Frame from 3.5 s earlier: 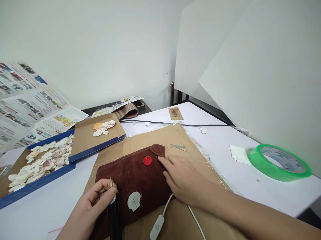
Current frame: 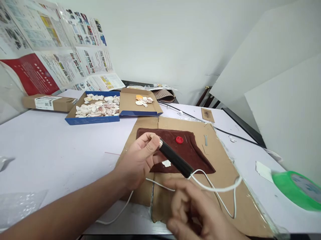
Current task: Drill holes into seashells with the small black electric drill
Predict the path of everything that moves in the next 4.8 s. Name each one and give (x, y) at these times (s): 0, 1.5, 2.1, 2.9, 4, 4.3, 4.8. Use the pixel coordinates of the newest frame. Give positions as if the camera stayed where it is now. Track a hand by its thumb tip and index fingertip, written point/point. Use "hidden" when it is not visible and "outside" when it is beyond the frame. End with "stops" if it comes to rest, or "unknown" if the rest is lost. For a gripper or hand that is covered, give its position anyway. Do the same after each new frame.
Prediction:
small black electric drill: (174, 158) (195, 150) (197, 158) (194, 158) stops
white seashell with dotted marks: (167, 163) (168, 160) (167, 165) (169, 167) (171, 167) stops
left hand: (166, 136)/(157, 144) (170, 162)/(166, 167) (166, 163)/(169, 160) (165, 164)/(169, 165) stops
right hand: (167, 220)/(163, 185) (177, 152)/(183, 153) (180, 157)/(184, 159) (177, 159)/(180, 161) stops

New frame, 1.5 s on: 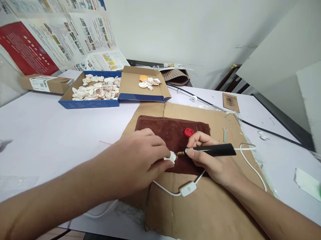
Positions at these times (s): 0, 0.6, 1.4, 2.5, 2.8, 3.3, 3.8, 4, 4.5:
small black electric drill: (211, 151) (211, 162) (207, 162) (206, 164) (207, 164) (207, 163) (202, 155) (201, 154) (200, 151)
white seashell with dotted marks: (171, 157) (170, 161) (172, 164) (175, 164) (176, 166) (176, 165) (174, 164) stops
left hand: (172, 164)/(167, 168) (168, 161)/(173, 158) (167, 162)/(172, 163) (167, 164)/(173, 164) (168, 165)/(171, 165) (166, 164)/(171, 164) (167, 163)/(171, 166) (166, 163)/(172, 166) (165, 163)/(175, 163)
right hand: (184, 150)/(192, 152) (187, 158)/(192, 160) (182, 158)/(187, 162) (180, 158)/(187, 163) (180, 158)/(187, 164) (180, 158)/(188, 163) (179, 154)/(187, 161) stops

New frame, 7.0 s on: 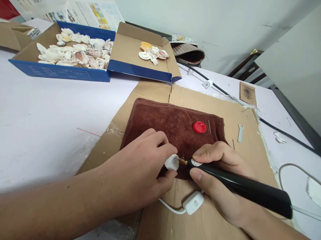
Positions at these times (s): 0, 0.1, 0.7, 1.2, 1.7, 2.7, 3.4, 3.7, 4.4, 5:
small black electric drill: (237, 185) (234, 183) (230, 185) (230, 185) (230, 185) (229, 185) (232, 186) (229, 185) stops
right hand: (192, 164)/(200, 167) (192, 163)/(200, 168) (188, 163)/(200, 170) (188, 163)/(200, 172) (191, 163)/(203, 173) (190, 163)/(203, 174) (192, 162)/(207, 173) (190, 163)/(206, 174) (191, 162)/(207, 175) (188, 162)/(209, 175)

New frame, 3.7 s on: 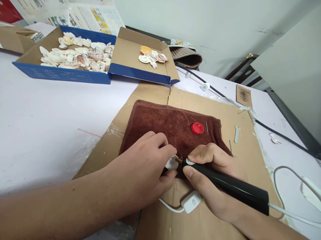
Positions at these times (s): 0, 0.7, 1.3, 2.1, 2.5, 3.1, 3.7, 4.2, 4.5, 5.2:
white seashell with dotted marks: (172, 163) (172, 163) (172, 163) (172, 163) (170, 163) (170, 161) (168, 157) (169, 155) stops
left hand: (168, 163)/(172, 163) (169, 164)/(173, 164) (169, 164)/(173, 165) (168, 165)/(172, 165) (166, 165)/(171, 168) (167, 163)/(174, 162) (162, 157)/(176, 156) (159, 153)/(174, 149) (159, 151)/(173, 151) (165, 155)/(175, 152)

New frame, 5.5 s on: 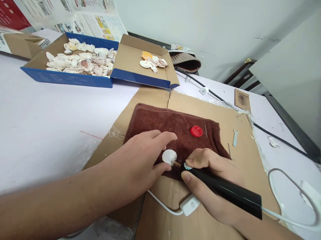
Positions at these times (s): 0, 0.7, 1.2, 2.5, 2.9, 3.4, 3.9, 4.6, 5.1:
small black electric drill: (221, 187) (219, 186) (220, 187) (247, 184) (241, 182) (247, 186) (237, 187) (238, 188) (227, 188)
white seashell with dotted marks: (170, 157) (173, 158) (174, 162) (174, 165) (169, 162) (171, 155) (168, 158) (166, 157) (168, 161)
left hand: (163, 159)/(176, 143) (163, 154)/(177, 153) (163, 158)/(183, 155) (168, 167)/(174, 168) (165, 152)/(177, 162) (169, 150)/(161, 159) (154, 152)/(181, 150) (163, 163)/(170, 156) (164, 165)/(171, 158)
right hand: (186, 168)/(197, 178) (185, 168)/(200, 178) (185, 171)/(198, 180) (202, 167)/(210, 172) (199, 165)/(208, 170) (200, 166)/(212, 172) (191, 171)/(202, 173) (192, 172)/(201, 174) (187, 168)/(195, 170)

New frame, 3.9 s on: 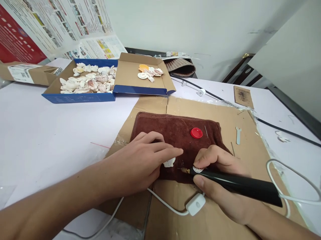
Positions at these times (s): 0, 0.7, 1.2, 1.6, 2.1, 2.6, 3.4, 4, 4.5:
small black electric drill: (235, 184) (236, 185) (225, 186) (224, 187) (225, 190) (225, 190) (223, 190) stops
left hand: (156, 156)/(182, 153) (166, 167)/(172, 159) stops
right hand: (192, 172)/(202, 173) (193, 173)/(201, 174) (188, 169)/(194, 171) (186, 169)/(192, 172) (190, 170)/(196, 176) (190, 171)/(196, 177) stops

